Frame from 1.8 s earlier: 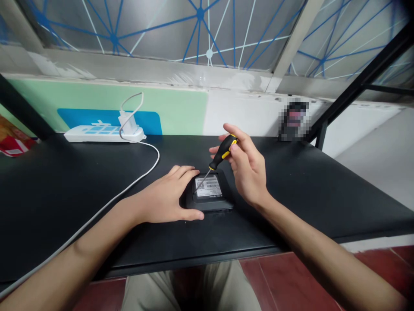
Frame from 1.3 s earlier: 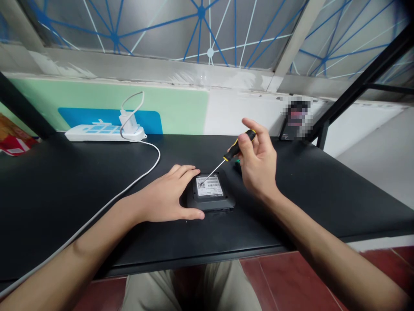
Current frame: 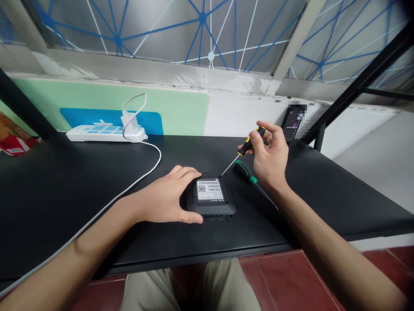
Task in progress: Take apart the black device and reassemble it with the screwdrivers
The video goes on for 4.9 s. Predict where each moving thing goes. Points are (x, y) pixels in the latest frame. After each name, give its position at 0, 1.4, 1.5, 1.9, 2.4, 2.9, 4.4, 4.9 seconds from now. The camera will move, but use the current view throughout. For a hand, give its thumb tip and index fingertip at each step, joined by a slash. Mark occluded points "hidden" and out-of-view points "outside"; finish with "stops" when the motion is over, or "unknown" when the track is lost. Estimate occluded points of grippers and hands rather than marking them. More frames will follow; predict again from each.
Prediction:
black and yellow screwdriver: (246, 147) (246, 148) (245, 148) (245, 147) (246, 148) (246, 148) (241, 158) (242, 158)
right hand: (251, 131)/(257, 123) (249, 134)/(254, 125) (252, 133)/(254, 123) (251, 134)/(255, 123) (255, 133)/(256, 123) (264, 130)/(256, 124) (248, 137)/(243, 130) (256, 135)/(245, 129)

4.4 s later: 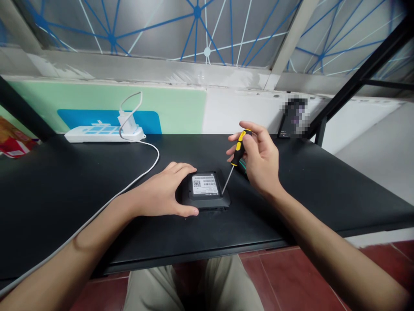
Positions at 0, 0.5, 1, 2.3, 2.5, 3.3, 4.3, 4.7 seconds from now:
black and yellow screwdriver: (238, 155) (239, 155) (242, 156) (240, 156) (240, 155) (221, 160) stops
right hand: (245, 133)/(240, 126) (253, 131)/(242, 125) (260, 130)/(244, 128) (252, 132)/(241, 125) (245, 131)/(244, 122) (228, 145)/(233, 137) (229, 145)/(228, 133) (225, 148)/(228, 132)

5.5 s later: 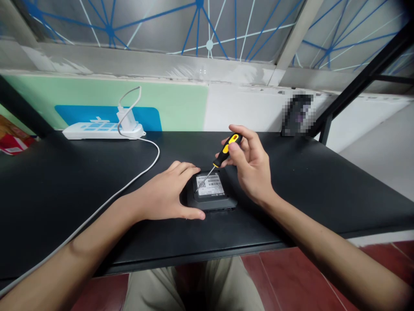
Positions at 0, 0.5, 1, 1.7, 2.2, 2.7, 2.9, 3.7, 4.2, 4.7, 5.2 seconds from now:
black and yellow screwdriver: (222, 156) (237, 151) (234, 176) stops
green and black screwdriver: (248, 170) (248, 170) (248, 170) (248, 170) (249, 171) (251, 151) (243, 156) (250, 156) (248, 160) (260, 176) (261, 148)
black device cover with white label and inner metal plate: (211, 188) (212, 188) (208, 187) (198, 185) stops
left hand: (204, 216)/(202, 172) (203, 214)/(201, 171) (198, 212)/(199, 171) (186, 209)/(189, 169) stops
right hand: (229, 144)/(230, 128) (241, 133)/(239, 125) (223, 161)/(224, 157) (241, 148)/(240, 146) (240, 165)/(244, 167) (255, 133)/(254, 121) (247, 140)/(247, 127) (245, 141)/(266, 133) (242, 166)/(264, 140) (260, 177)/(268, 167) (262, 148)/(263, 143)

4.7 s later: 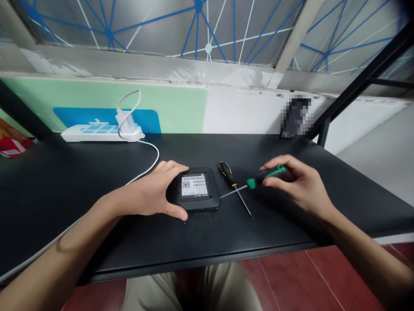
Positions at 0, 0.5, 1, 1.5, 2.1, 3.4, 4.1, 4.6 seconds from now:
green and black screwdriver: (258, 181) (257, 154) (253, 155) (249, 154) (259, 162) (262, 173) stops
left hand: (187, 216)/(189, 171) (186, 215)/(190, 171) (186, 216)/(190, 172) (186, 218)/(190, 173) (185, 216)/(189, 171) (187, 216)/(188, 165) (185, 219)/(192, 169) (185, 217)/(185, 159)
right hand: (259, 181)/(267, 170) (261, 151)/(262, 147) (256, 148)/(258, 145) (249, 149)/(253, 144) (262, 161)/(267, 154) (203, 164)/(209, 173) (203, 210)/(204, 165) (203, 219)/(197, 161)

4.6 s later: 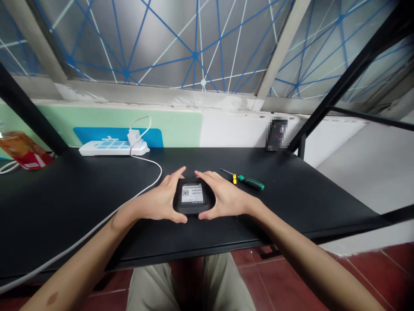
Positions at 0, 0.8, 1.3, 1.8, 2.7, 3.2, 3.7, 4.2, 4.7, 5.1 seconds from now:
black device cover with white label and inner metal plate: (193, 195) (208, 189) (212, 189) (212, 172) (200, 172) (200, 175) (198, 165) (207, 208) (204, 199) (202, 190)
left hand: (185, 219)/(185, 170) (149, 212)/(153, 174) (210, 209)/(217, 170) (213, 192)/(212, 148) (196, 187)/(191, 147) (194, 193)/(192, 156) (193, 180)/(186, 149) (199, 231)/(202, 190) (200, 222)/(198, 183) (197, 211)/(194, 177)
right hand: (201, 220)/(195, 172) (215, 211)/(209, 164) (215, 211)/(212, 161) (212, 199)/(215, 152) (208, 192)/(204, 153) (210, 194)/(206, 154) (220, 157)/(216, 146) (218, 162)/(218, 159) (222, 167)/(228, 167) (223, 170)/(231, 167)

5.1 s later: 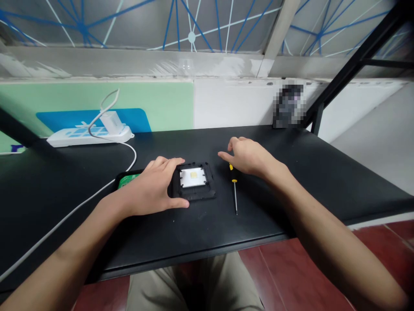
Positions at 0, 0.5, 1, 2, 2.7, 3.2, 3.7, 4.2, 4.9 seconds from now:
black and yellow screwdriver: (234, 177) (234, 177) (234, 177) (224, 147) (222, 149) (219, 148) (214, 149) (213, 154) (210, 150)
black device cover with white label and inner metal plate: (194, 180) (199, 198) stops
left hand: (188, 204)/(185, 164) (194, 230)/(194, 178) (194, 224)/(193, 175) (196, 226)/(193, 179) stops
right hand: (220, 153)/(231, 150) (219, 158)/(234, 155) (230, 150)/(239, 155) (222, 140)/(227, 114) (219, 143)/(223, 114) (222, 140)/(219, 116) (214, 137)/(208, 123) (207, 144)/(207, 130) (200, 136)/(199, 130)

